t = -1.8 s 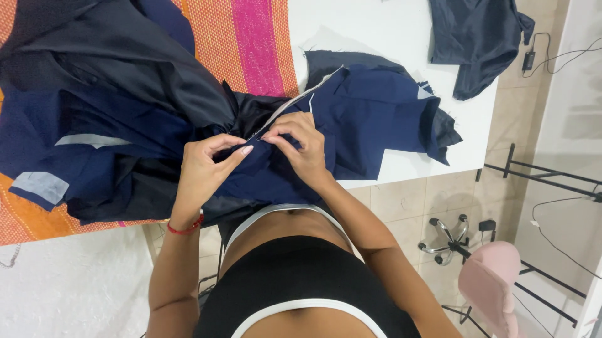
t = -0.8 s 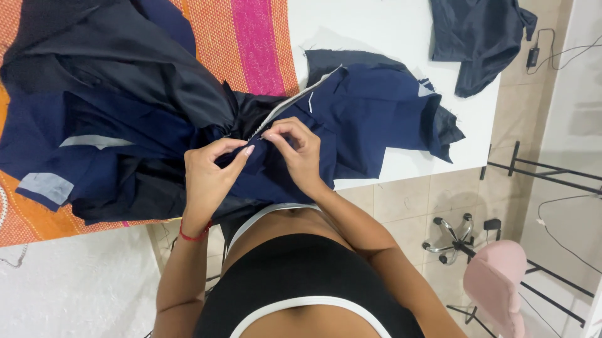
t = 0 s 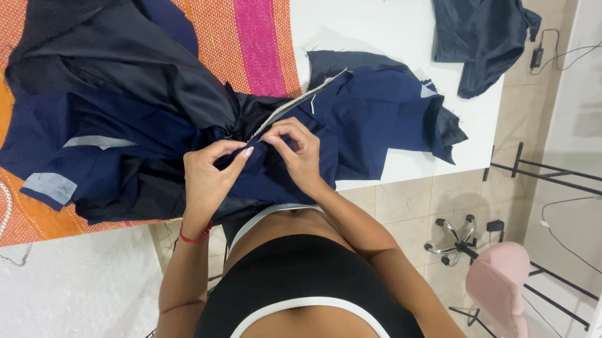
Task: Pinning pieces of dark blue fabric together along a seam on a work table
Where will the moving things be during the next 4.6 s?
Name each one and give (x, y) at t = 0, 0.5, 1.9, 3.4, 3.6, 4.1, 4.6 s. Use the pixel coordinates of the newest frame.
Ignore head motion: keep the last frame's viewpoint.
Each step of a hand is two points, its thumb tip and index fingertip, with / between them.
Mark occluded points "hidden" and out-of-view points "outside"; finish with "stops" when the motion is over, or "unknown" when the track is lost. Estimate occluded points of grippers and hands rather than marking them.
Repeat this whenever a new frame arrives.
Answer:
sewing pin: (259, 140) (254, 142) (262, 133) (267, 134) (264, 137) (271, 132) (266, 136)
left hand: (249, 151)/(248, 145) (250, 153)/(247, 148) (257, 146)/(259, 139) (258, 138)/(259, 135) (260, 141)/(260, 138) (253, 140)/(252, 138) (261, 143)/(259, 140)
right hand: (266, 137)/(267, 137) (259, 143)/(261, 142) (265, 135)/(267, 133) (270, 135)/(275, 125) (265, 141)/(268, 132) (281, 131)/(282, 130) (270, 138)/(271, 136)

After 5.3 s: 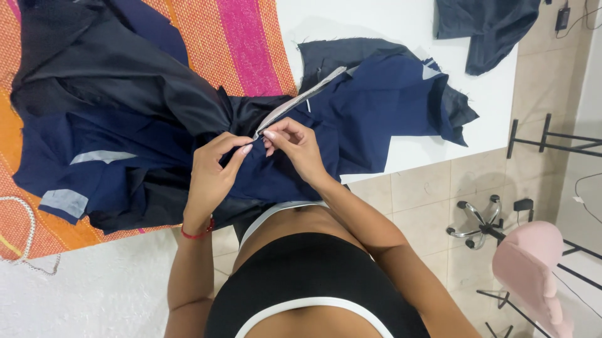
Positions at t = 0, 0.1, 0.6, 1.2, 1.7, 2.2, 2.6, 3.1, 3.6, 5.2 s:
navy blue garment with dark lining: (250, 164) (250, 165) (238, 159) (232, 145) (233, 144) (234, 140) (233, 140) (236, 150) (235, 151) (241, 155)
left hand: (249, 143)/(256, 141) (251, 144)/(258, 142) (233, 137)/(241, 141) (211, 119)/(222, 123) (223, 123)/(226, 121) (246, 112)/(247, 115) (221, 83)/(246, 114) (225, 103)/(245, 119) (225, 114)/(235, 129) (238, 136)/(234, 133)
right hand: (268, 133)/(265, 132) (267, 135)/(264, 133) (272, 136)/(266, 122) (305, 96)/(302, 78) (264, 123)/(260, 114) (266, 123)/(268, 115) (266, 169)/(285, 161) (252, 131)/(252, 125) (258, 124)/(263, 121) (264, 136)/(267, 125)

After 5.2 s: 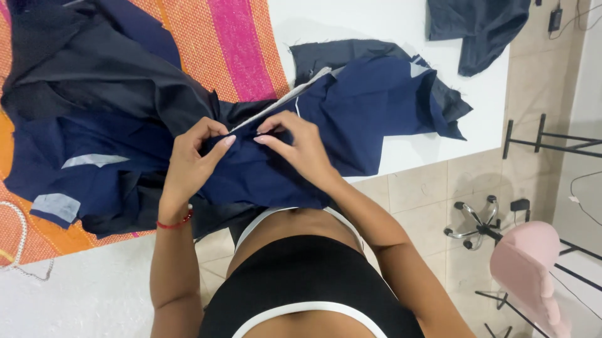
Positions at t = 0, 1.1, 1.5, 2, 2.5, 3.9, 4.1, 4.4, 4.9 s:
sewing pin: hidden hidden (264, 209) (230, 136) (225, 136) (240, 131) (237, 130) (239, 130) hidden
left hand: (232, 138)/(228, 135) (218, 134)/(218, 138) (222, 133)/(221, 135) (220, 134)/(221, 136) (219, 139)/(217, 142) (229, 144)/(228, 137) (231, 143)/(234, 138) (233, 146)/(237, 139) (221, 143)/(229, 137)
right hand: (257, 138)/(260, 128) (342, 307)/(357, 322) (264, 184)/(267, 198) (238, 133)/(240, 132) (231, 139)/(236, 138) (249, 125)/(244, 126) (248, 125)/(244, 124) (247, 126)/(243, 125) (248, 142)/(255, 124)

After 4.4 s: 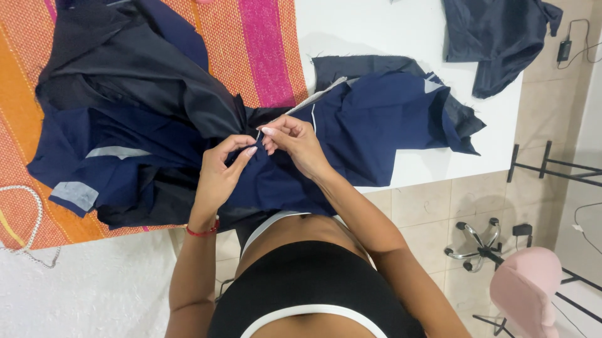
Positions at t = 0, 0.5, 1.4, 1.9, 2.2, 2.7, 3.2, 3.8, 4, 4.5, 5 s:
navy blue garment with dark lining: (252, 167) (248, 163) (260, 165) (251, 154) (249, 150) (248, 146) (248, 142) (248, 142) (247, 142) (246, 155) (251, 153)
sewing pin: hidden hidden hidden hidden hidden hidden hidden outside outside (252, 126) (257, 125)
left hand: (253, 148)/(257, 143) (243, 145)/(250, 139) (266, 138)/(257, 131) (255, 131)/(258, 131) (255, 127)/(255, 129) (252, 123)/(252, 126) (252, 121)/(253, 123) (253, 122)/(254, 124) (252, 120)/(254, 123) (250, 125)/(251, 123) (246, 123)/(248, 125)
right hand: (267, 131)/(263, 130) (267, 146)/(274, 129) (267, 132)/(267, 126) (268, 126)/(266, 120) (264, 123)/(263, 118) outside outside outside outside (260, 126)/(264, 119) (265, 123)/(265, 122)

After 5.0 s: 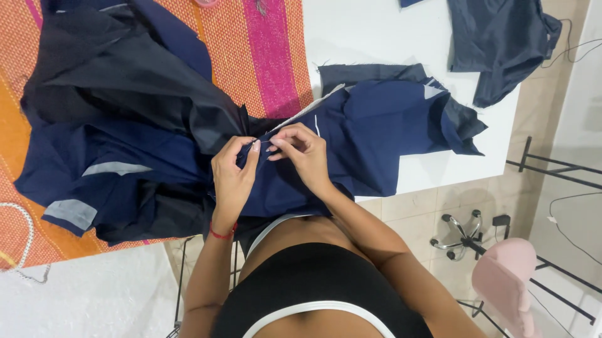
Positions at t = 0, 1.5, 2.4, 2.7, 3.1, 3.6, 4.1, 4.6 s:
navy blue garment with dark lining: (261, 172) (260, 172) (255, 172) (255, 173) (254, 171) (260, 166) (267, 159) (251, 147)
left hand: (257, 142)/(258, 144) (258, 148)/(263, 146) (252, 152)/(261, 151) (250, 153)/(256, 151) (247, 151)/(252, 148) (248, 145)/(252, 143) (273, 132)/(269, 129) (259, 121)/(259, 121)
right hand: (274, 140)/(274, 139) (273, 143)/(273, 140) (284, 152)/(288, 145) (281, 148)/(283, 144) (280, 149)/(279, 142) (276, 127)/(273, 118) (278, 127)/(277, 121) (268, 120)/(268, 115)

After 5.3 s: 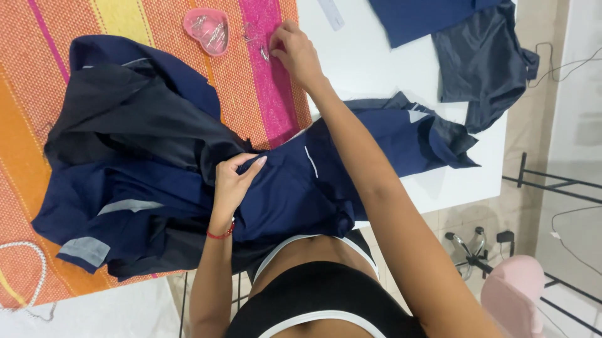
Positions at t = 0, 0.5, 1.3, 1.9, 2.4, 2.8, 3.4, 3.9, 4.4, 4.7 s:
navy blue garment with dark lining: (258, 183) (257, 181) (269, 192) (277, 198) (268, 193) (268, 193) (268, 193) (265, 193) (275, 202) (294, 207)
sewing pin: (267, 54) (273, 65) (274, 157) (272, 159) (275, 164) (277, 166) hidden hidden hidden hidden
left hand: (265, 159)/(265, 157) (264, 159)/(263, 157) (266, 162)/(269, 162) (269, 169)/(269, 165) (267, 167)/(269, 165) (267, 170)/(272, 166) (267, 169)/(272, 165) (263, 172)/(273, 167) (265, 189)/(277, 183) (298, 188)/(280, 166)
right hand: (273, 49)/(274, 51) (276, 75)/(274, 73) (281, 158)/(278, 160) (279, 159)/(277, 161) (279, 164)/(279, 166) (282, 167)/(284, 169) (293, 162)/(292, 159) (290, 172)/(290, 168) (289, 169)/(286, 162) (296, 173)/(295, 168)

